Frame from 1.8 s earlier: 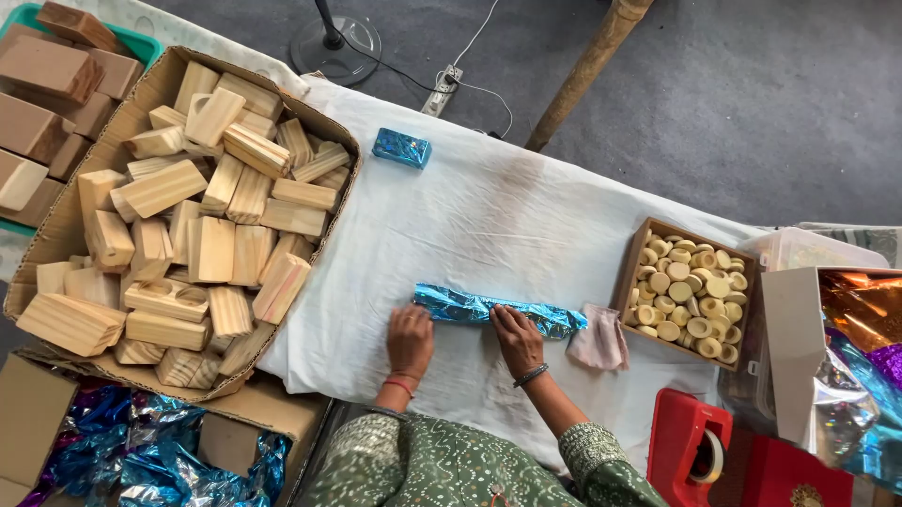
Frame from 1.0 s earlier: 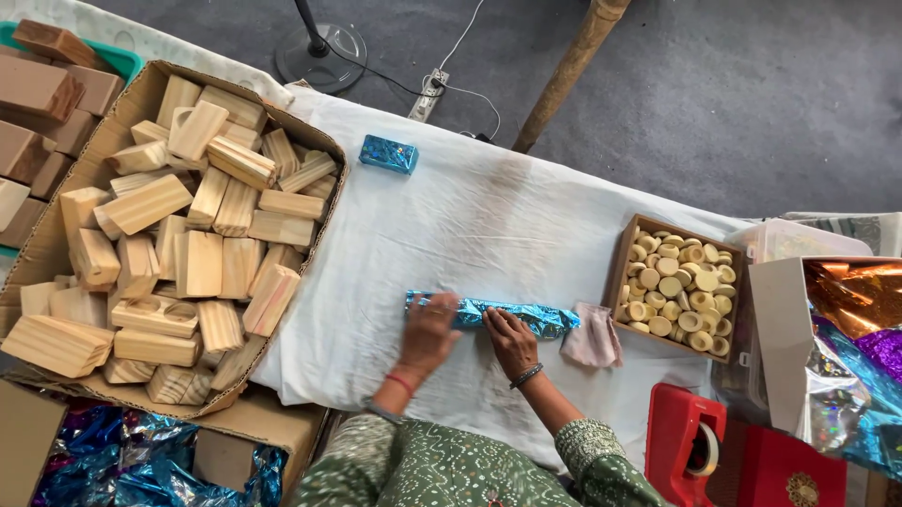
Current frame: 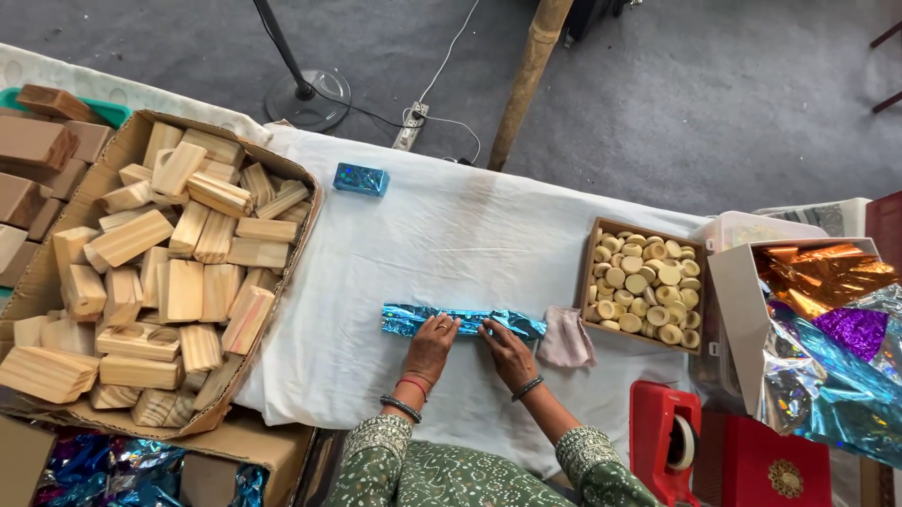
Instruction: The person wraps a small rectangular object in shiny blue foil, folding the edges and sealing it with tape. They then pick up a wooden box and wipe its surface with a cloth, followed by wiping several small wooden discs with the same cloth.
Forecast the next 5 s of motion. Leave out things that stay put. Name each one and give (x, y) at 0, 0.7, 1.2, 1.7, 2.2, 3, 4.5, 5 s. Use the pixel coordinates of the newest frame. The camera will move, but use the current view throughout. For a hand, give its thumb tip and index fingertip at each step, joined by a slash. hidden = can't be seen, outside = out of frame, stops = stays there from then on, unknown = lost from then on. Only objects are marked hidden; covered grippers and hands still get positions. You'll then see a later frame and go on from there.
small block in loose shiny blue foil: (464, 323) (472, 322) (477, 320) stops
left hand: (444, 336)/(458, 317) (454, 335)/(460, 321) (439, 346)/(439, 311) (431, 329)/(429, 325) (435, 316)/(440, 315) (430, 344)/(424, 321) (413, 325)/(407, 319) (413, 322)/(420, 300)
right hand: (496, 346)/(480, 325) (463, 314)/(474, 315) (450, 320)/(477, 321) (451, 319)/(476, 313) (453, 319)/(475, 306) (453, 320)/(448, 305) (447, 328)/(447, 314) (447, 328)/(447, 316)

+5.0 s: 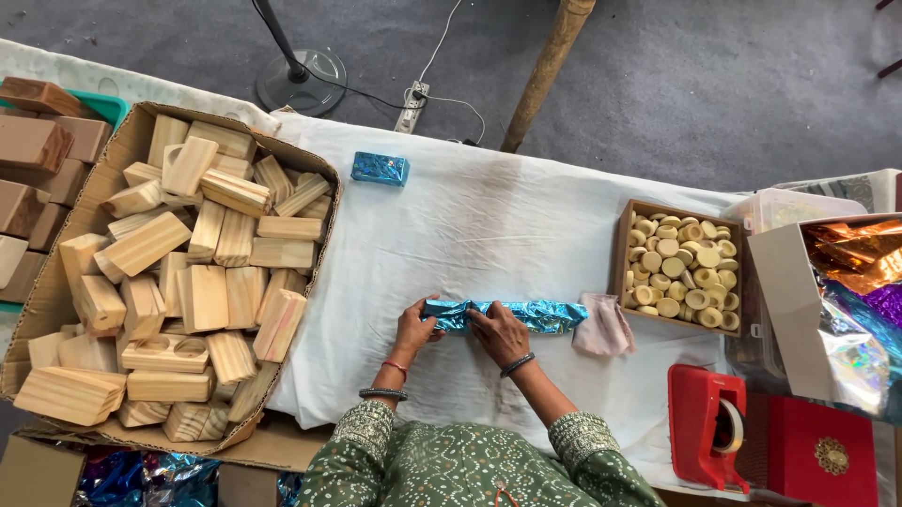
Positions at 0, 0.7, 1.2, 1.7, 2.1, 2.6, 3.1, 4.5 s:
left hand: (434, 319)/(440, 296) (458, 312)/(468, 306) (465, 306)/(471, 303) (485, 310)/(488, 306) (446, 294)/(450, 272) (485, 327)/(488, 301) (483, 327)/(486, 301) (498, 333)/(498, 294)
right hand: (470, 324)/(469, 312) (475, 323)/(483, 297) (484, 329)/(470, 316) (485, 326)/(490, 301) (490, 313)/(491, 306) (493, 308)/(493, 305) (499, 311)/(501, 311) (554, 318)/(551, 314)

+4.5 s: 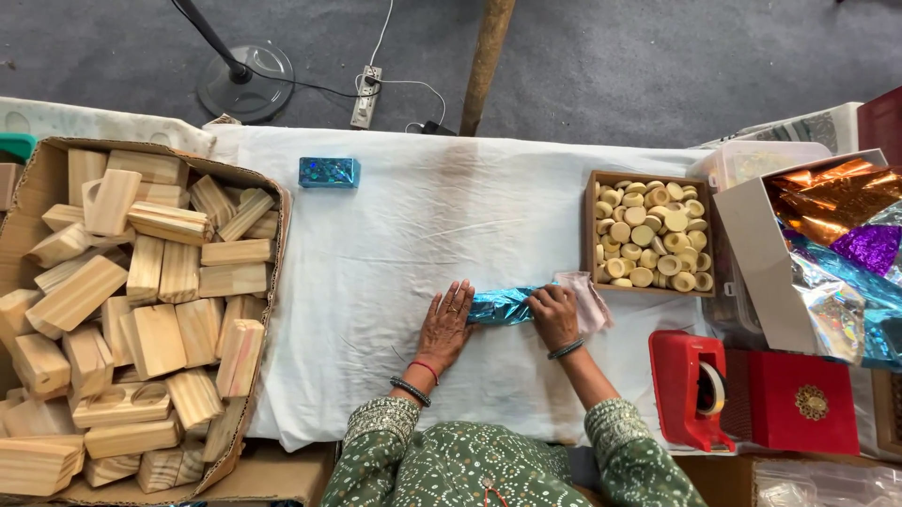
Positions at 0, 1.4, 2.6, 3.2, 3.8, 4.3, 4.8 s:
left hand: (477, 325)/(472, 286) (475, 325)/(478, 292) (479, 323)/(483, 292) (478, 323)/(479, 285) (439, 293)/(446, 279) (422, 309)/(421, 305) (483, 341)/(488, 311)
right hand: (531, 303)/(527, 300) (504, 310)/(501, 300) (515, 303)/(518, 296) (520, 305)/(512, 295) (505, 301)/(507, 284) (498, 305)/(498, 297) (510, 300)/(511, 292)

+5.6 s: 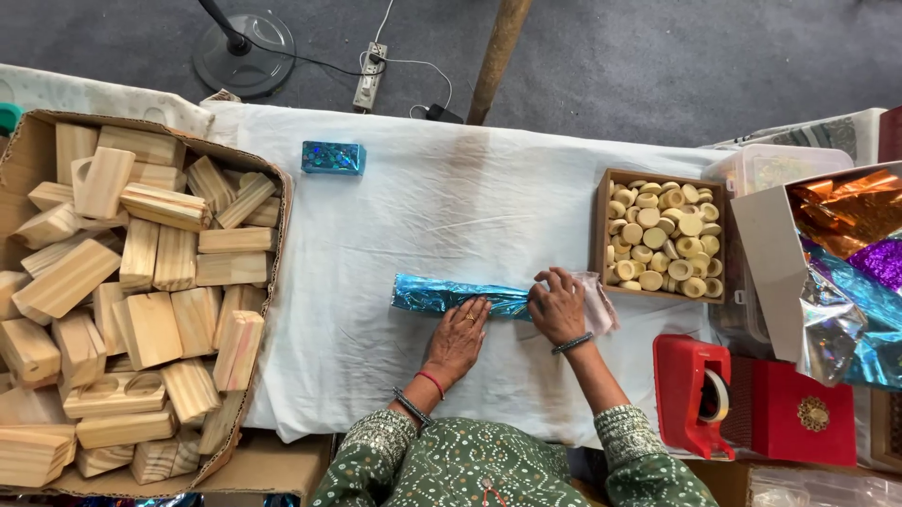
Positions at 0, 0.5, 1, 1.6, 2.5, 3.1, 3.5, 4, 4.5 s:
right hand: (532, 302)/(533, 297) (512, 301)/(516, 294) (513, 296)/(518, 291) (550, 312)/(553, 291) (555, 300)/(558, 292) (498, 298)/(496, 281) (491, 294)/(492, 290) (493, 293)/(490, 288) (488, 311)/(483, 293)

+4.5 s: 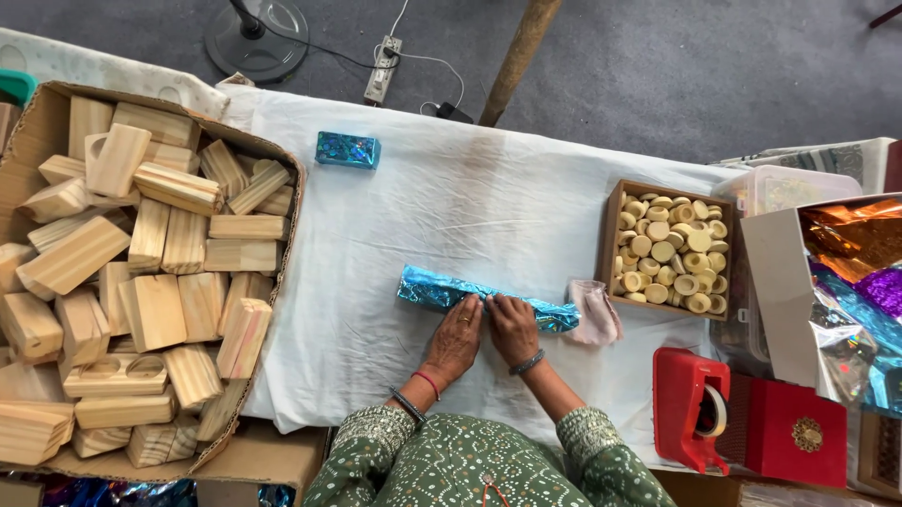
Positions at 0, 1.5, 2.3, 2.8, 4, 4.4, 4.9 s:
left hand: (476, 330)/(479, 301) (445, 303)/(447, 297) (442, 297)/(437, 290) (455, 314)/(460, 289) (438, 299)/(428, 289) (437, 293)/(440, 277) (454, 292)/(462, 287)
right hand: (492, 314)/(488, 296) (491, 310)/(465, 287) (482, 314)/(464, 293) (475, 312)/(465, 295) (476, 313)/(462, 292) (475, 313)/(461, 291) (474, 318)/(475, 276)

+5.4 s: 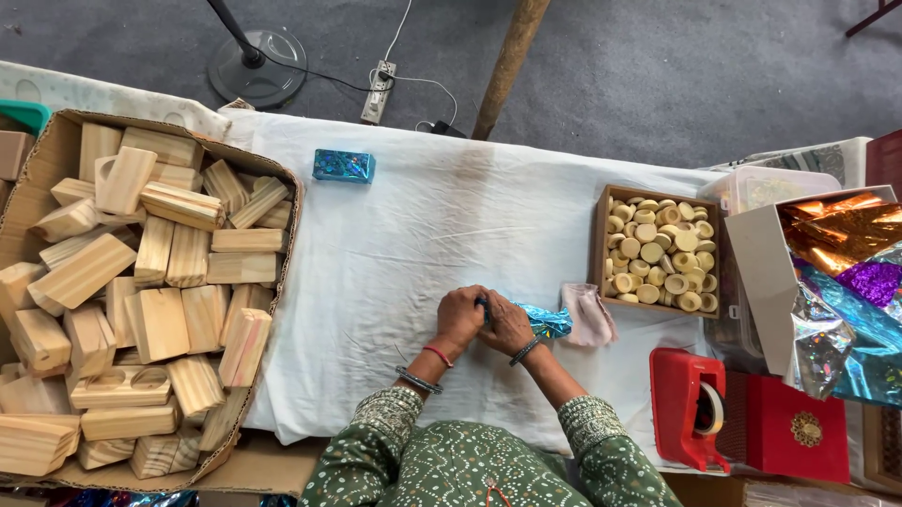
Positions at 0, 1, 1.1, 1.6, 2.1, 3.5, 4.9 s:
small block in loose shiny blue foil: (495, 314) (496, 312) (495, 312) (494, 312) (485, 313) (471, 318) (476, 321)
left hand: (482, 299)/(484, 295) (482, 323)/(484, 284) (481, 323)/(484, 284) (491, 320)/(487, 287) (476, 326)/(476, 303) (496, 332)/(492, 301) (501, 330)/(501, 295)
right hand: (473, 325)/(478, 287) (484, 303)/(491, 297) (489, 303)/(495, 301) (495, 306)/(499, 302) (486, 339)/(491, 314) (501, 327)/(501, 318) (505, 315)/(506, 309)

